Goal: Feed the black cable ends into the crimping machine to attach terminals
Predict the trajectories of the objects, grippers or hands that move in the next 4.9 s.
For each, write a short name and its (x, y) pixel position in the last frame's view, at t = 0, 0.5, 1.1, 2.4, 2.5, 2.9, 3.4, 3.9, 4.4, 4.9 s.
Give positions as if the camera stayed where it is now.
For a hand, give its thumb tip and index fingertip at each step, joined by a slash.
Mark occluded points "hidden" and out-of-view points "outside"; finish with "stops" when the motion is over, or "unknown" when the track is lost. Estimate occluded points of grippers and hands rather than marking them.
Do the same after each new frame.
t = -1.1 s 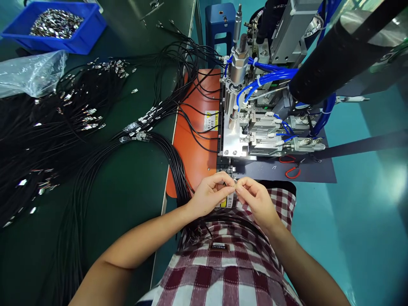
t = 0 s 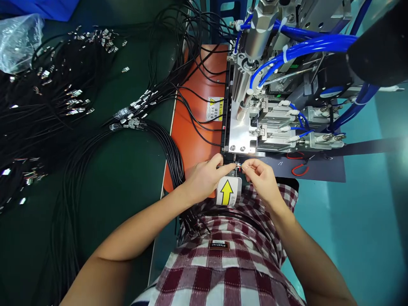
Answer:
right hand: (242, 165)/(243, 169) (243, 165)/(243, 169) (242, 165)/(243, 170) (241, 164)/(240, 166) (241, 163)/(241, 166) (240, 163)/(240, 165) (243, 164)/(241, 166) (237, 174)/(239, 176) (243, 167)/(243, 170) (243, 166)/(242, 171)

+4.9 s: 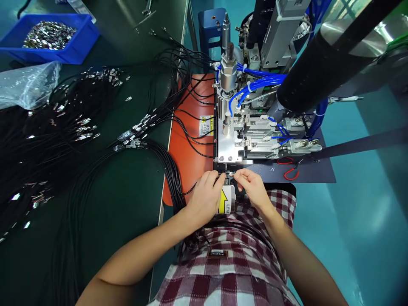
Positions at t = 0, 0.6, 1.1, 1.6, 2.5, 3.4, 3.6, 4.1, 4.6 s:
black cable with metal connector: (228, 176) (229, 175) (226, 174) (215, 174) (226, 175) (213, 174) (213, 174) (208, 171) hidden
left hand: (217, 186)/(225, 175) (219, 182)/(228, 174) (215, 185)/(224, 174) (205, 193)/(205, 176) (217, 183)/(223, 175) (198, 191)/(205, 175) (199, 190)/(205, 175) (201, 187)/(207, 171) (171, 200)/(193, 202)
right hand: (235, 175)/(235, 179) (234, 171)/(234, 176) (234, 172)/(235, 176) (234, 171)/(234, 176) (235, 171)/(235, 176) (234, 171)/(234, 176) (242, 169)/(237, 174) (257, 189)/(254, 190) (272, 200)/(269, 203)

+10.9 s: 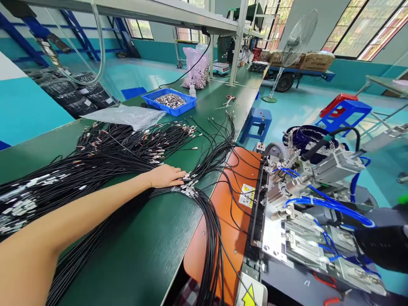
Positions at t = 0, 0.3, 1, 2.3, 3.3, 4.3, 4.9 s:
black cable with metal connector: hidden hidden (247, 278) (258, 294) (236, 293) (267, 289) (269, 294)
left hand: (184, 181)/(182, 177) (202, 232)/(199, 231) (182, 192)/(192, 180) outside/(258, 292) (233, 293)/(228, 298) (276, 298)/(268, 291) (277, 303)/(272, 298)

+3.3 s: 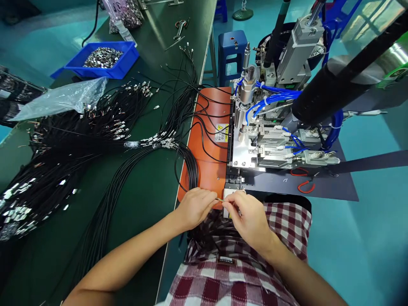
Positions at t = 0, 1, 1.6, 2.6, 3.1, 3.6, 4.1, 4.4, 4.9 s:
black cable with metal connector: (219, 201) (242, 189) (243, 192) (244, 199) (243, 201) (244, 203) (244, 199) (245, 206) (242, 191)
left hand: (217, 201)/(216, 206) (246, 191)/(244, 191) (246, 193)/(246, 193) (246, 199)/(246, 199) (245, 202)/(246, 200) (244, 203)/(245, 202) (243, 201)/(244, 200) (247, 207)/(245, 207) (245, 193)/(240, 196)
right hand: (227, 202)/(226, 207) (250, 192)/(247, 193) (250, 192)/(248, 197) (251, 196)/(251, 203) (250, 197)/(249, 205) (250, 197)/(247, 206) (249, 195)/(248, 204) (249, 199)/(248, 206) (248, 190)/(245, 193)

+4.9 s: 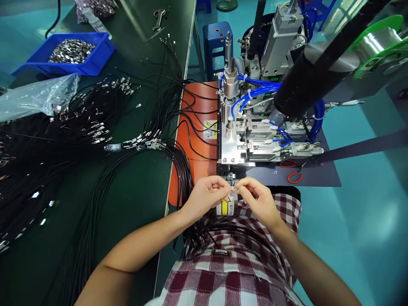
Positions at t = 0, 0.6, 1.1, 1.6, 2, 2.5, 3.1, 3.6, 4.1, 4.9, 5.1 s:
black cable with metal connector: (231, 188) (231, 189) (233, 192) (227, 179) (229, 177) stops
left hand: (234, 189)/(230, 192) (235, 190)/(234, 192) (236, 194)/(233, 193) (224, 182)/(226, 179) (221, 180)/(226, 180) (221, 180)/(227, 176) stops
right hand: (238, 185)/(235, 189) (235, 187)/(238, 195) (236, 190)/(238, 197) (235, 176)/(239, 182) (236, 175)/(239, 181) (235, 175)/(238, 180) (236, 174)/(237, 179) (238, 176)/(238, 180) (238, 175)/(238, 177) (236, 174)/(234, 178) (235, 174)/(233, 174)

